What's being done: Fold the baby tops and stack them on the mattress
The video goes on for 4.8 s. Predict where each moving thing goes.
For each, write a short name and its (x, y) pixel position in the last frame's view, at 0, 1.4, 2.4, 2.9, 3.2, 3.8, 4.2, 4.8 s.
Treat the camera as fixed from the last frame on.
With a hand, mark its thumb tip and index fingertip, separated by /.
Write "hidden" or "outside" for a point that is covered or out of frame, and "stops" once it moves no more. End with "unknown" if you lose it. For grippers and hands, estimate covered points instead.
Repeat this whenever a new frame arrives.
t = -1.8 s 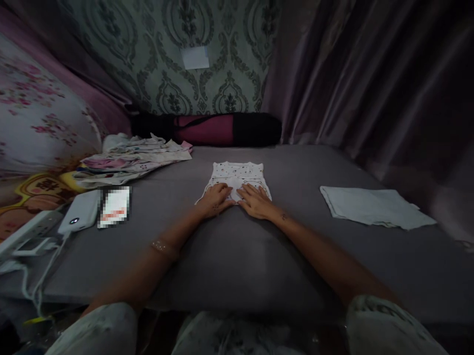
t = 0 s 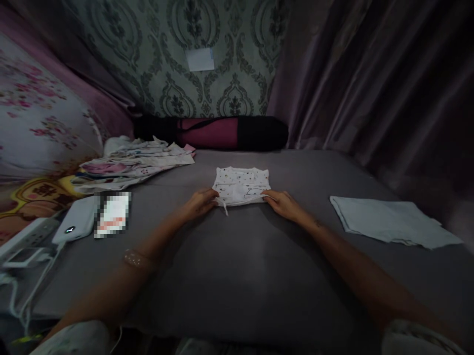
white baby top with small colored print: (241, 186) (243, 178) stops
left hand: (219, 202)/(219, 199) (222, 168)/(222, 166) (237, 179)/(239, 174) (238, 179)/(235, 172) (235, 177)/(232, 170) (231, 177)/(224, 169) (230, 175)/(224, 168) (220, 178)/(219, 172)
right hand: (265, 198)/(258, 196) (261, 169)/(266, 169) (240, 179)/(239, 172) (240, 179)/(238, 172) (243, 178)/(242, 171) (254, 176)/(258, 170) stops

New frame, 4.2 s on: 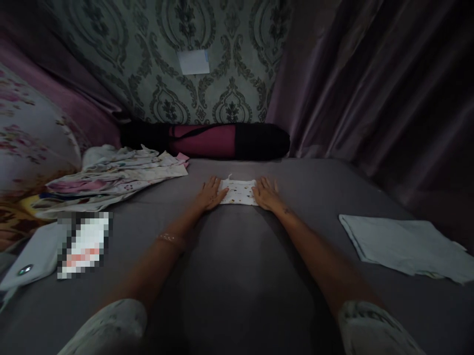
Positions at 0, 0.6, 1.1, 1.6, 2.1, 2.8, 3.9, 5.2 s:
left hand: (226, 190)/(220, 180) (215, 193)/(214, 186) (216, 195)/(217, 188) (216, 195)/(218, 188) (216, 195)/(218, 188) (207, 189)/(212, 182) (204, 185)/(208, 179) (217, 196)/(219, 188)
right hand: (253, 188)/(257, 181) (254, 190)/(259, 183) (238, 189)/(240, 182) (232, 188)/(235, 180) (226, 191)/(229, 183) (217, 190)/(220, 182) (209, 185)/(212, 177) (231, 191)/(230, 183)

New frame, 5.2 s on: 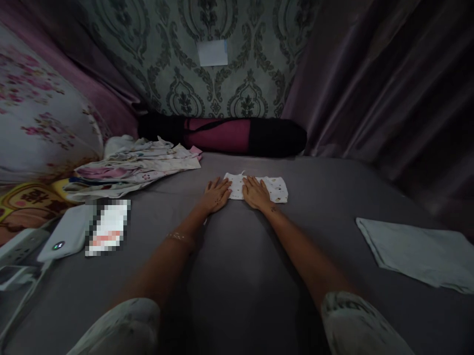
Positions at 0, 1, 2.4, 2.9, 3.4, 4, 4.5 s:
white baby top with small colored print: (250, 188) (250, 188) (252, 189) (252, 187) (253, 185) (254, 210) (251, 219)
left hand: (230, 191)/(232, 183) (230, 192)/(231, 184) (229, 180)/(227, 180) unknown
right hand: (244, 187)/(243, 179) (255, 188)/(256, 180) (273, 184)/(267, 181) unknown

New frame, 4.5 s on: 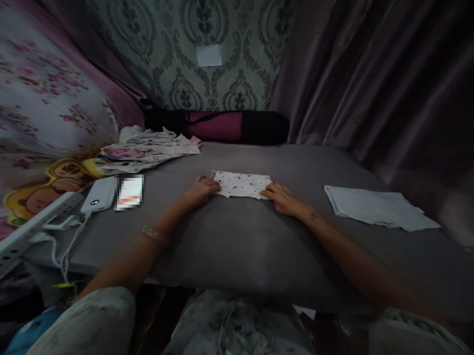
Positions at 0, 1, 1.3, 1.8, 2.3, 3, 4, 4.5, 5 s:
left hand: (208, 192)/(220, 191) (239, 183)/(240, 175) (240, 184)/(239, 176) (239, 181)/(240, 174) (239, 180)/(239, 174) (237, 180)/(235, 174) (229, 179)/(228, 173) stops
right hand: (275, 198)/(259, 195) (242, 185)/(241, 176) (242, 185)/(241, 176) (243, 183)/(242, 175) (244, 182)/(243, 174) (247, 182)/(247, 174) (255, 179)/(256, 172) (259, 185)/(260, 178) (243, 180)/(243, 173)

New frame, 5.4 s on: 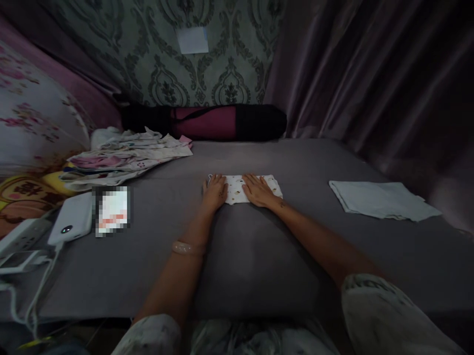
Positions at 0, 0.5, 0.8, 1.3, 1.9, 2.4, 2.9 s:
left hand: (225, 185)/(227, 179) (210, 177)/(213, 169) (203, 177)/(206, 169) (200, 179)/(201, 171) (205, 176)/(207, 170) (238, 187)/(236, 179) (238, 184)/(234, 177)
right hand: (244, 186)/(243, 177) (230, 184)/(230, 174) (229, 186)/(228, 178) (211, 183)/(211, 175) (225, 177)/(224, 169) (240, 187)/(240, 177) (251, 183)/(252, 174)

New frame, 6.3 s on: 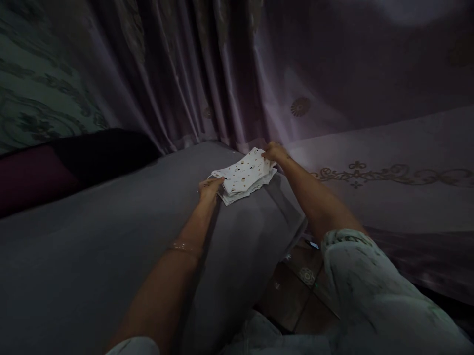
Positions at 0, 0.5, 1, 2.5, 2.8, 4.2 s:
left hand: (225, 177)/(220, 181) (225, 185)/(223, 190) (225, 187)/(222, 190) (149, 232)/(147, 221) (81, 260)/(77, 250) outside
right hand: (264, 156)/(266, 151) (264, 161)/(265, 158) (262, 161)/(261, 159) (228, 175)/(228, 171) (219, 184)/(218, 177) (97, 259)/(108, 242)

